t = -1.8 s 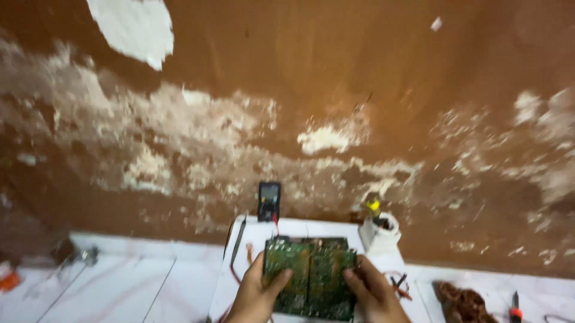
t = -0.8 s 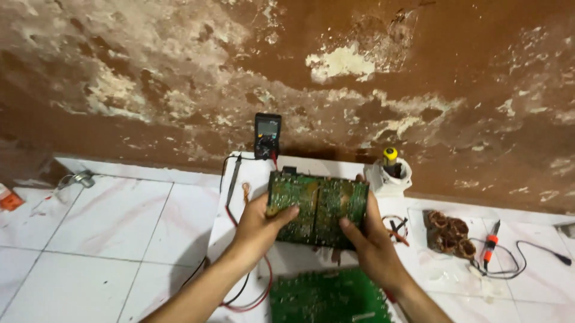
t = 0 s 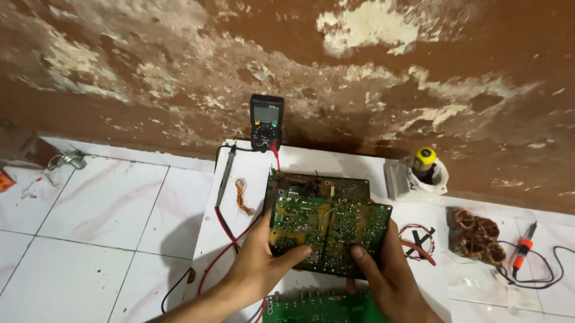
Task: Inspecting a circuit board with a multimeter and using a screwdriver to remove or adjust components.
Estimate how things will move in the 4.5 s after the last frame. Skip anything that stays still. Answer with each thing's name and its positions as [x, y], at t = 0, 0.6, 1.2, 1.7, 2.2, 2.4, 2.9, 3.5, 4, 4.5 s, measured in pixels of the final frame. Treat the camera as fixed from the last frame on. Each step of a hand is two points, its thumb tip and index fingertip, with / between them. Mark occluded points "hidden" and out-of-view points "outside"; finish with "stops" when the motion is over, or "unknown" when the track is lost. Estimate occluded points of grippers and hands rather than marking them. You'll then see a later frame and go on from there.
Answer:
green and amber circuit board: [329, 236] [335, 243] [340, 243] [319, 231] [310, 223] [313, 222] [303, 212] [318, 224] [333, 233] [335, 235]
orange-handled pliers: [414, 248] [414, 248] [414, 248] [414, 248] [394, 245] [395, 249] [418, 235] [341, 294] [340, 297] [345, 291]
left hand: [308, 253]/[299, 206] [317, 274]/[307, 224] [327, 295]/[302, 212] [310, 282]/[299, 227] [303, 267]/[292, 219] [304, 265]/[293, 212] [296, 256]/[281, 201] [301, 258]/[292, 216] [307, 266]/[302, 222] [309, 269]/[305, 225]
right hand: [357, 249]/[359, 215] [363, 273]/[383, 225] [369, 271]/[392, 225] [430, 249]/[418, 213] [394, 258]/[401, 240] [394, 258]/[399, 247] [432, 232]/[414, 243] [361, 270]/[333, 283] [356, 270]/[331, 302] [362, 267]/[357, 299]

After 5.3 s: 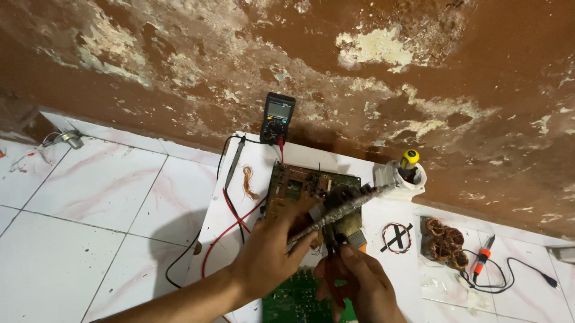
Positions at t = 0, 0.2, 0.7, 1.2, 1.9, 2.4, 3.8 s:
green and amber circuit board: [337, 211] [343, 217] [340, 211] [319, 186] [336, 208] [347, 218] [298, 176]
orange-handled pliers: [333, 265] [336, 268] [335, 254] [335, 257] [333, 263] [335, 269] [387, 218]
left hand: [312, 236]/[315, 201] [308, 244]/[326, 208] [315, 236]/[320, 202] [310, 224]/[296, 178] [311, 233]/[307, 197] [307, 243]/[323, 203] [291, 199]/[280, 181]
right hand: [350, 247]/[322, 263] [352, 248]/[324, 266] [351, 252]/[335, 265] [347, 252]/[324, 254] [347, 248]/[321, 262] [352, 246]/[324, 274] [384, 231]/[393, 232]

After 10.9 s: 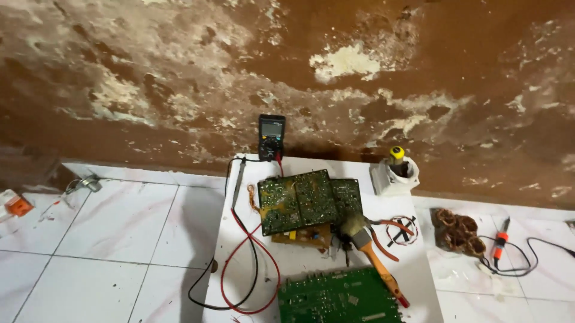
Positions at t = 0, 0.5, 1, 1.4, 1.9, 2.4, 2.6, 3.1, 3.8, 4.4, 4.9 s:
green and amber circuit board: [297, 202] [297, 202] [297, 202] [297, 202] [299, 199] [318, 203] [318, 209] [306, 199] [298, 191] [300, 200] [305, 204]
orange-handled paintbrush: [367, 249] [367, 249] [367, 249] [367, 249] [363, 235] [355, 224] [338, 227] [359, 218] [321, 243] [333, 235] [365, 209]

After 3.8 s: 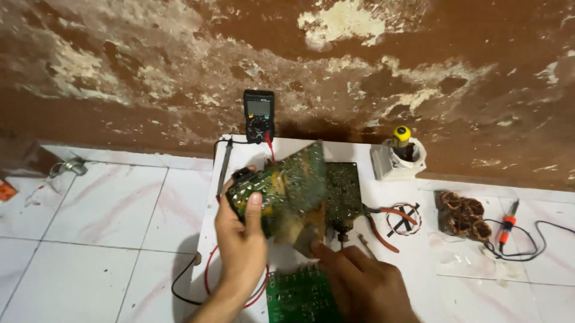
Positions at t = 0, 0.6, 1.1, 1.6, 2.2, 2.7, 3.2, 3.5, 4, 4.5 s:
green and amber circuit board: [280, 186] [284, 195] [290, 200] [291, 204] [294, 211] [292, 211] [286, 205] [286, 204] [286, 199] [274, 196]
orange-handled paintbrush: [310, 242] [324, 232] [360, 200] [310, 222] [316, 222] [355, 198] [343, 204] [343, 207] [302, 240] [338, 217]
left hand: [256, 200]/[251, 174] [259, 202]/[256, 178] [265, 203]/[265, 179] [267, 202]/[267, 176] [272, 204]/[273, 181] [265, 203]/[271, 183] [260, 203]/[260, 180] [259, 202]/[259, 180] [258, 201]/[262, 181] [249, 198]/[246, 179]
right hand: [354, 253]/[339, 235] [359, 252]/[344, 227] [359, 238]/[349, 222] [339, 255]/[325, 230] [339, 252]/[326, 236] [367, 229]/[372, 208] [351, 246]/[347, 230] [356, 243]/[346, 226] [341, 254]/[333, 238] [353, 243]/[348, 237]

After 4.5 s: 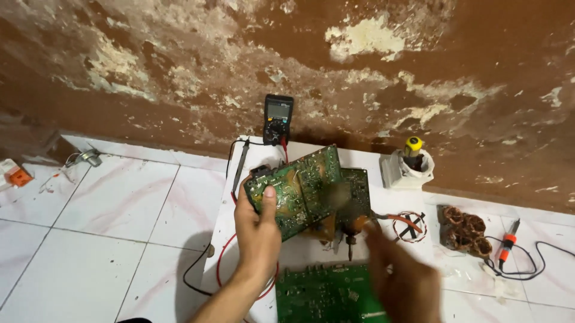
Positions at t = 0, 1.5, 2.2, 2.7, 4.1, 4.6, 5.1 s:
green and amber circuit board: [296, 191] [302, 195] [314, 201] [314, 204] [285, 192] [279, 187] [277, 188]
orange-handled paintbrush: [354, 216] [373, 206] [363, 220] [393, 198] [350, 235] stops
left hand: [272, 191]/[269, 174] [279, 196]/[272, 173] [288, 198]/[281, 176] [290, 202]/[287, 182] [247, 184]/[258, 184] stops
right hand: [366, 242]/[362, 236] [375, 239]/[372, 232] [390, 235]/[389, 226] [390, 232]/[389, 221] [469, 234]/[471, 233] unknown

